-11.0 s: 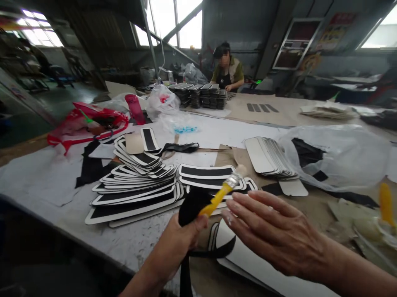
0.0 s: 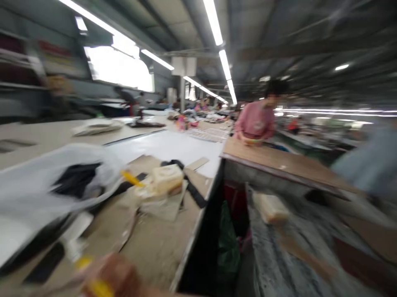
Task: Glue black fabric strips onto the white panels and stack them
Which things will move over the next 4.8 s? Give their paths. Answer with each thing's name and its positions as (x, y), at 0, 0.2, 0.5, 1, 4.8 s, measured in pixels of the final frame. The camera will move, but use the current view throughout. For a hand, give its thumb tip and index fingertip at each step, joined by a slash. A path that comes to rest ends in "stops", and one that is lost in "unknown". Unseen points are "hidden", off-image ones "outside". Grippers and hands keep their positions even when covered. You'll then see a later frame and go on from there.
yellow-handled glue brush: hidden (91, 285) outside outside outside

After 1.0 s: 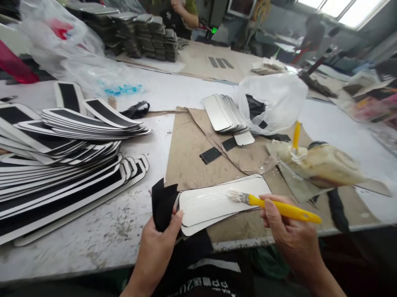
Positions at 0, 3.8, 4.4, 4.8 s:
yellow-handled glue brush: (273, 206) (336, 233) (208, 193) (199, 195)
single black fabric strip: hidden (306, 239) (214, 214) (210, 211)
right hand: (266, 204)/(260, 198) (303, 221)/(299, 232) (200, 203)/(208, 211) (193, 200)/(200, 205)

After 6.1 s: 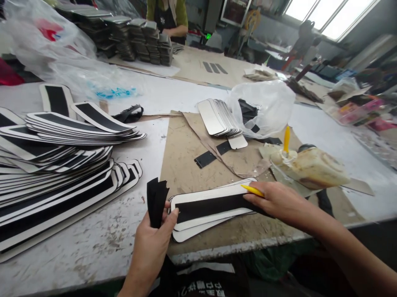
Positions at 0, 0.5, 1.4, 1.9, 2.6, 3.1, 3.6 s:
yellow-handled glue brush: (256, 191) (247, 188) (247, 188) (290, 187) (289, 210) (285, 207) (286, 210)
bundle of black fabric strips: (156, 202) (157, 209) hidden hidden (130, 219) (143, 217) (130, 220)
single white panel: (217, 205) (217, 205) (217, 205) (217, 208) (216, 212) (227, 207) (219, 213)
single black fabric strip: (216, 205) (211, 208) (203, 210) (208, 210) (216, 211) (225, 207) (217, 212)
right hand: (245, 195)/(248, 199) (243, 192)/(249, 191) (244, 194)/(249, 191) (275, 183)/(279, 190) (266, 196)/(267, 204) (259, 193)/(262, 200) (268, 197)/(268, 206)

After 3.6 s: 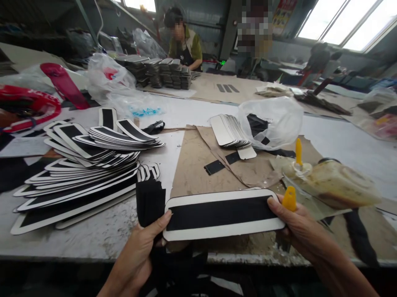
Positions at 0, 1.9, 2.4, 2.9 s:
yellow-handled glue brush: (287, 214) (267, 200) (278, 198) (308, 177)
bundle of black fabric strips: (150, 203) hidden hidden (145, 190)
single white panel: (223, 214) (203, 210) (204, 202) (197, 178)
single black fabric strip: (222, 214) (203, 209) (204, 201) (197, 178)
right hand: (268, 200)/(271, 211) (253, 195)/(256, 205) (264, 180)/(264, 195) (306, 163)/(289, 170)

